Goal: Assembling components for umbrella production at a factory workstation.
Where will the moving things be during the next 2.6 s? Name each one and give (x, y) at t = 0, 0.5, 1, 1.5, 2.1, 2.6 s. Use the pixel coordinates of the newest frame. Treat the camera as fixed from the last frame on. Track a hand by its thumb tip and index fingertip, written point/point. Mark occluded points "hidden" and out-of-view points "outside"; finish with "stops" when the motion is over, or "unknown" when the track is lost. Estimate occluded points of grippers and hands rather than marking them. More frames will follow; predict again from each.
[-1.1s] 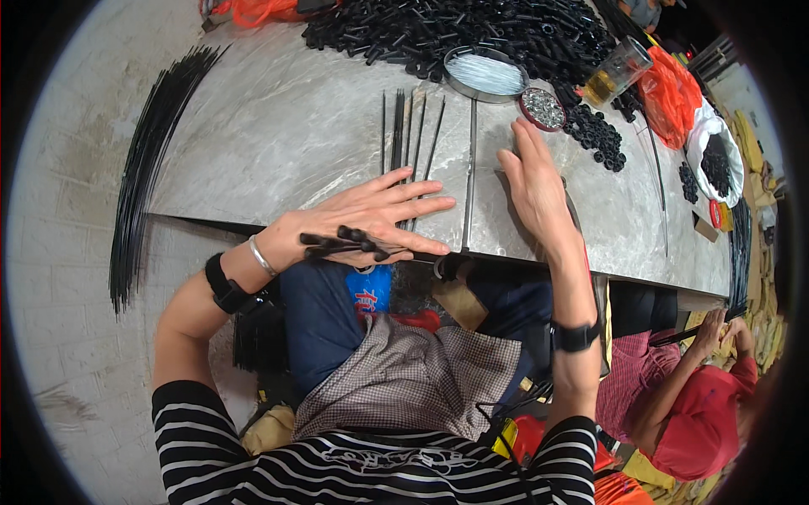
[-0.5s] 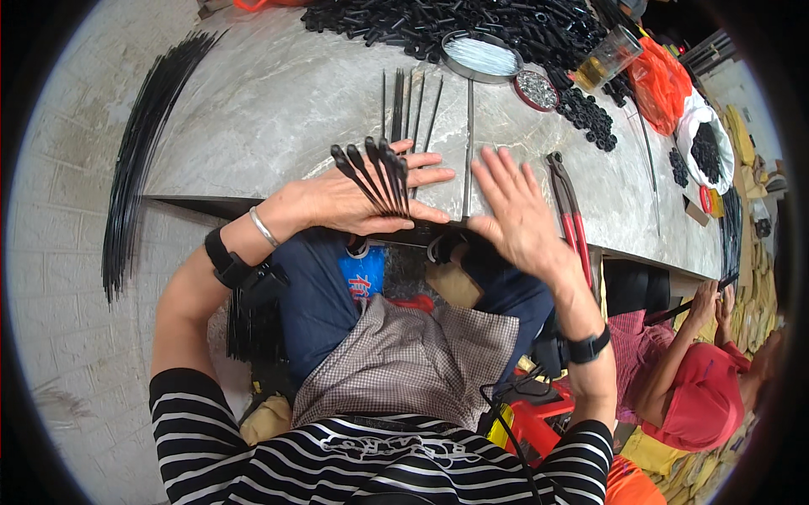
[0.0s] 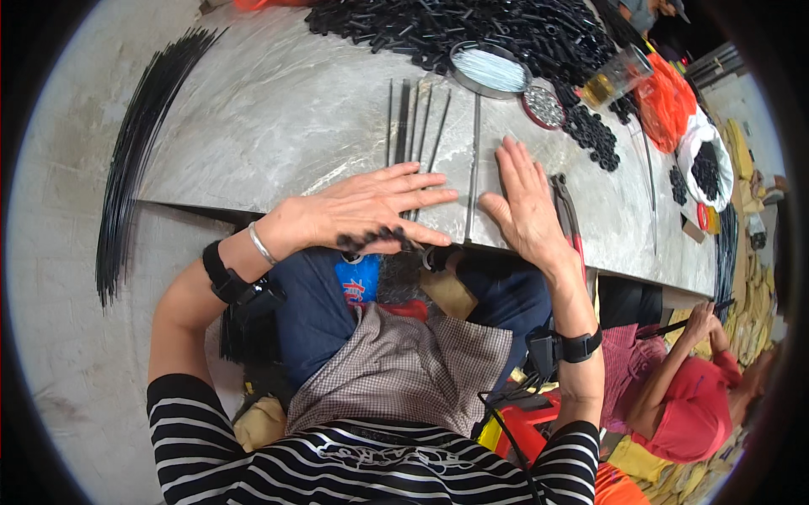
bundle of black umbrella ribs: (408, 208) (405, 215) (394, 216) (383, 219) (385, 222) (386, 229)
left hand: (409, 246)/(451, 246) (403, 248)/(446, 248) (397, 247)/(430, 250) (387, 248)/(430, 252) (386, 246)/(428, 253) (393, 259)/(426, 256)
right hand: (486, 205)/(503, 158) (441, 173)/(436, 146) (406, 166)/(388, 142) (417, 181)/(399, 145) (429, 135)/(417, 118) (434, 100)/(440, 108)

